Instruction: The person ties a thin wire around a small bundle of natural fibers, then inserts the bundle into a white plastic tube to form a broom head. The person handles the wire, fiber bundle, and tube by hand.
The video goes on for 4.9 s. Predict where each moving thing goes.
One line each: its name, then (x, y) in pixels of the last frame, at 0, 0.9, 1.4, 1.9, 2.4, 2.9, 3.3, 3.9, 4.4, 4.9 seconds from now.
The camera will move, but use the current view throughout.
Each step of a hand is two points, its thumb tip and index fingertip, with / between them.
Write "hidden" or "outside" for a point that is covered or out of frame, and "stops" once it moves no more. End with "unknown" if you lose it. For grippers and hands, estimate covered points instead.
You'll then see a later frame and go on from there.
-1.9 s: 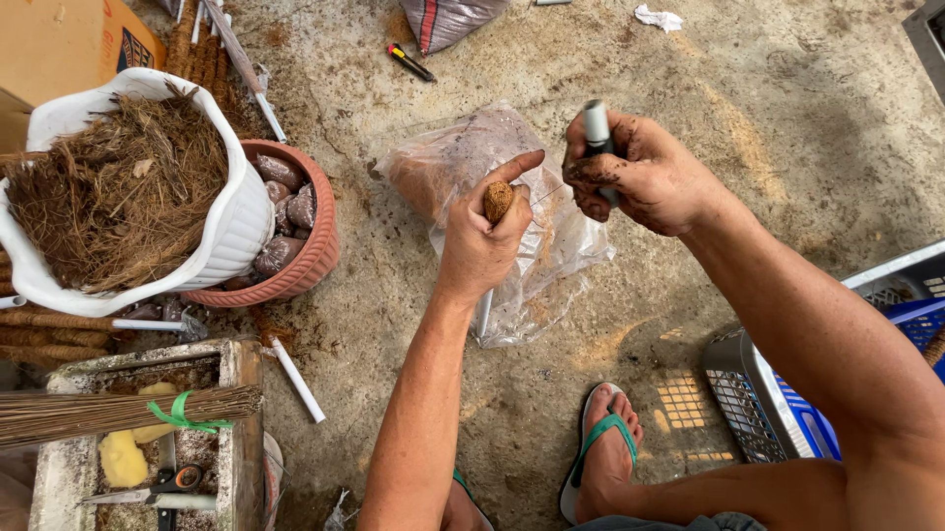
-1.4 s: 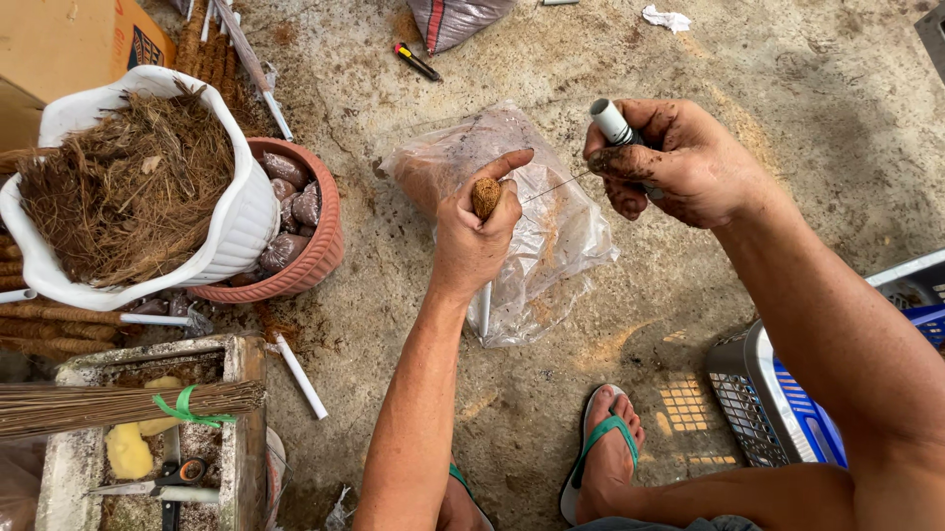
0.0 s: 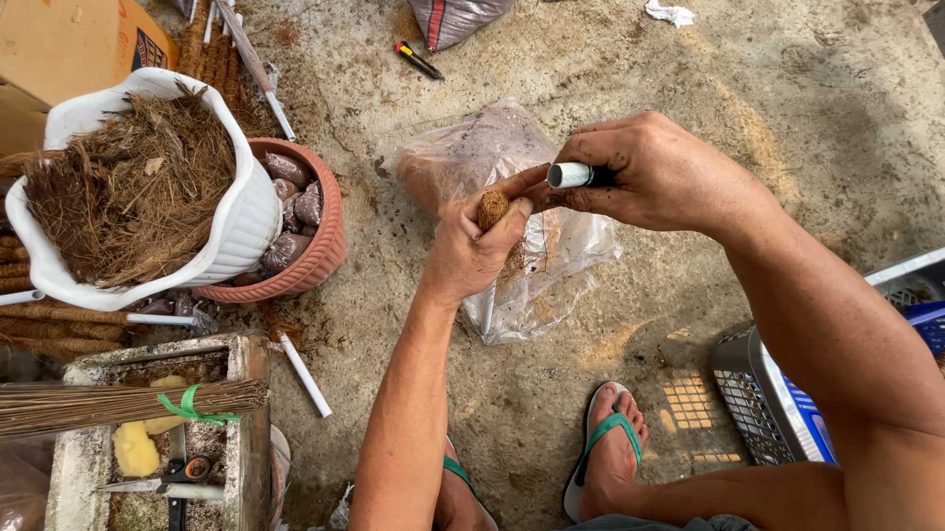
coconut fiber bundle on a white tube: (493, 211) (536, 216) (580, 248) (627, 282) (558, 241) (515, 217) (500, 197) (562, 207) (533, 322) (668, 326)
white tube spool of black wire: (588, 176) (611, 195) (561, 283) (593, 233) (621, 178) (603, 235) (597, 278) (561, 346) (579, 308) (614, 232)
left hand: (527, 205)/(541, 177) (571, 222)/(560, 226) (604, 268)/(598, 247) (654, 297)/(647, 293) (592, 245)/(578, 266) (546, 211)/(535, 242) (530, 186)/(516, 220) (586, 196)/(578, 224) (676, 334)/(658, 330) (687, 345)/(676, 340)
right hand: (564, 204)/(562, 180) (585, 235)/(580, 207) (575, 308)/(564, 267) (593, 269)/(569, 235) (579, 210)/(599, 204) (572, 268)/(586, 252) (572, 281)/(583, 273) (565, 320)/(590, 316) (577, 318)/(580, 300) (592, 241)/(608, 245)

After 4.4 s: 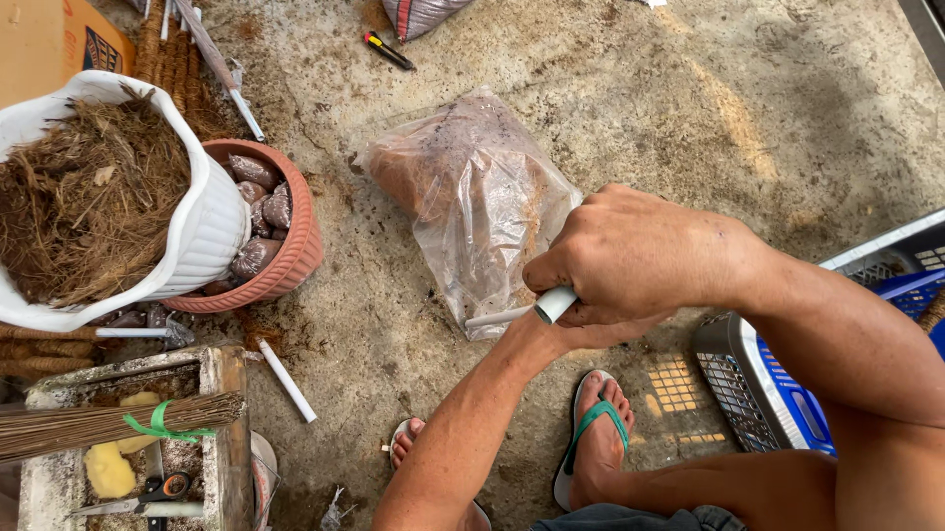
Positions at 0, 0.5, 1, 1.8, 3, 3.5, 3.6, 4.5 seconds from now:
coconut fiber bundle on a white tube: (517, 314) (651, 313) (552, 229) (468, 189) (667, 290) (577, 247) (557, 234) (526, 199)
white tube spool of black wire: (560, 301) (594, 221) (625, 155) (587, 284) (659, 179) (664, 159) (655, 155) (583, 270)
left hand: (660, 321)/(641, 317) (670, 332)/(659, 327) (583, 229)/(564, 249) (501, 173)/(488, 212) (693, 305)/(675, 289) (603, 253)/(579, 273) (584, 242)/(566, 262) (555, 192)/(539, 216)
right hand: (558, 311)/(560, 293) (571, 231)/(588, 235) (571, 162)/(605, 186) (556, 296)/(583, 288) (618, 223)/(644, 233) (620, 164)/(628, 175) (609, 165)/(619, 177) (549, 279)/(570, 272)

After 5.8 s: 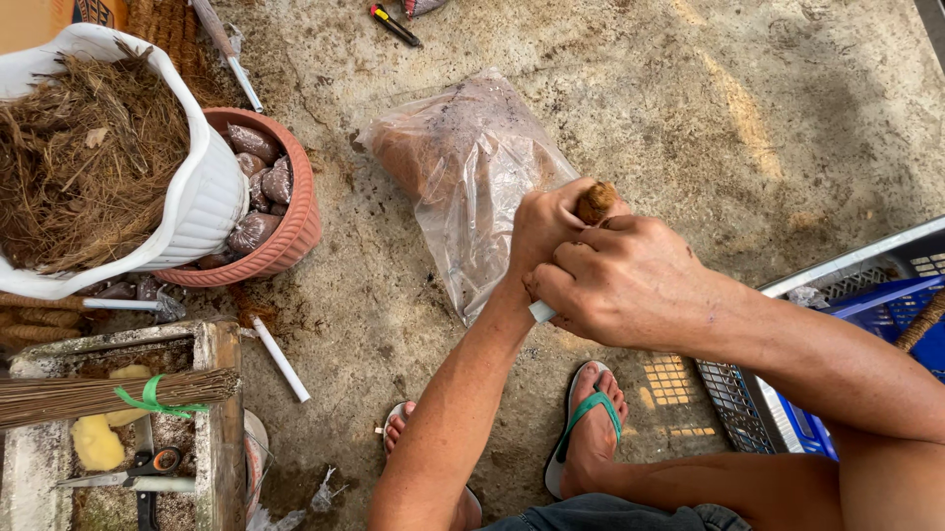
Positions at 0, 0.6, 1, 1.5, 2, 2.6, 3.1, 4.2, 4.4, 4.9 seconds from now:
coconut fiber bundle on a white tube: (595, 204) (651, 261) (643, 267) (617, 248) (567, 206) (510, 182) (525, 180) (631, 252) (623, 249) (566, 199)
white tube spool of black wire: (545, 310) (558, 248) (555, 225) (598, 159) (649, 172) (636, 238) (608, 291) (529, 209) (548, 170) (624, 147)
left hand: (613, 202)/(597, 218) (670, 269)/(647, 276) (668, 278)/(642, 278) (636, 258)/(606, 280) (593, 217)/(575, 238) (542, 175)/(529, 210) (556, 172)/(541, 204) (655, 261)/(633, 261) (651, 263)/(626, 262) (593, 213)/(572, 225)
right hand: (562, 307)/(578, 289) (559, 282)/(561, 261) (558, 261)/(562, 239) (564, 192)/(598, 198) (630, 182)/(619, 199) (596, 267)/(610, 260) (567, 297)/(598, 297) (526, 250)/(554, 241) (542, 213)/(582, 214) (596, 163)/(607, 188)

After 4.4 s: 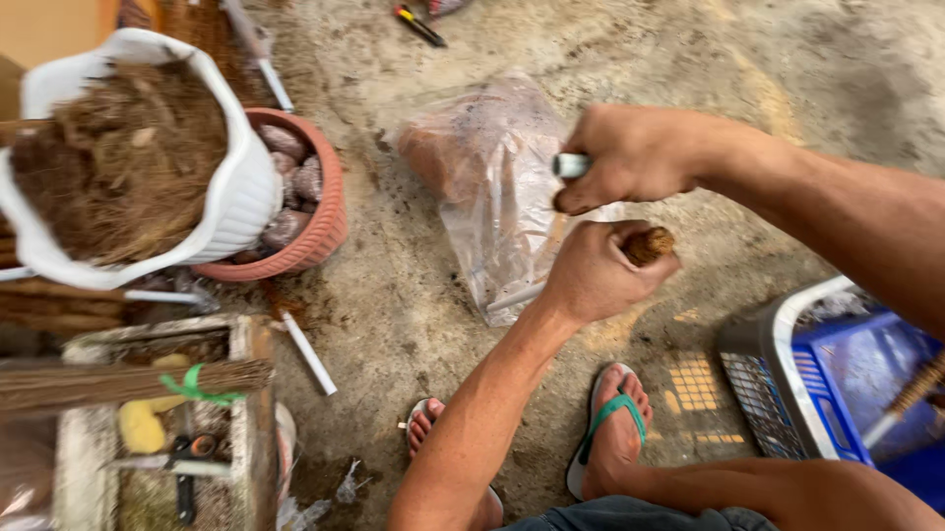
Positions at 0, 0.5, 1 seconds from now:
coconut fiber bundle on a white tube: (647, 246) (590, 194) (538, 176)
white tube spool of black wire: (573, 165) (651, 143) (608, 213)
left hand: (676, 261)/(650, 259) (617, 209)/(595, 221) (570, 180)/(565, 202)
right hand: (566, 208)/(606, 209) (622, 159)/(631, 184) (580, 237)/(593, 233)

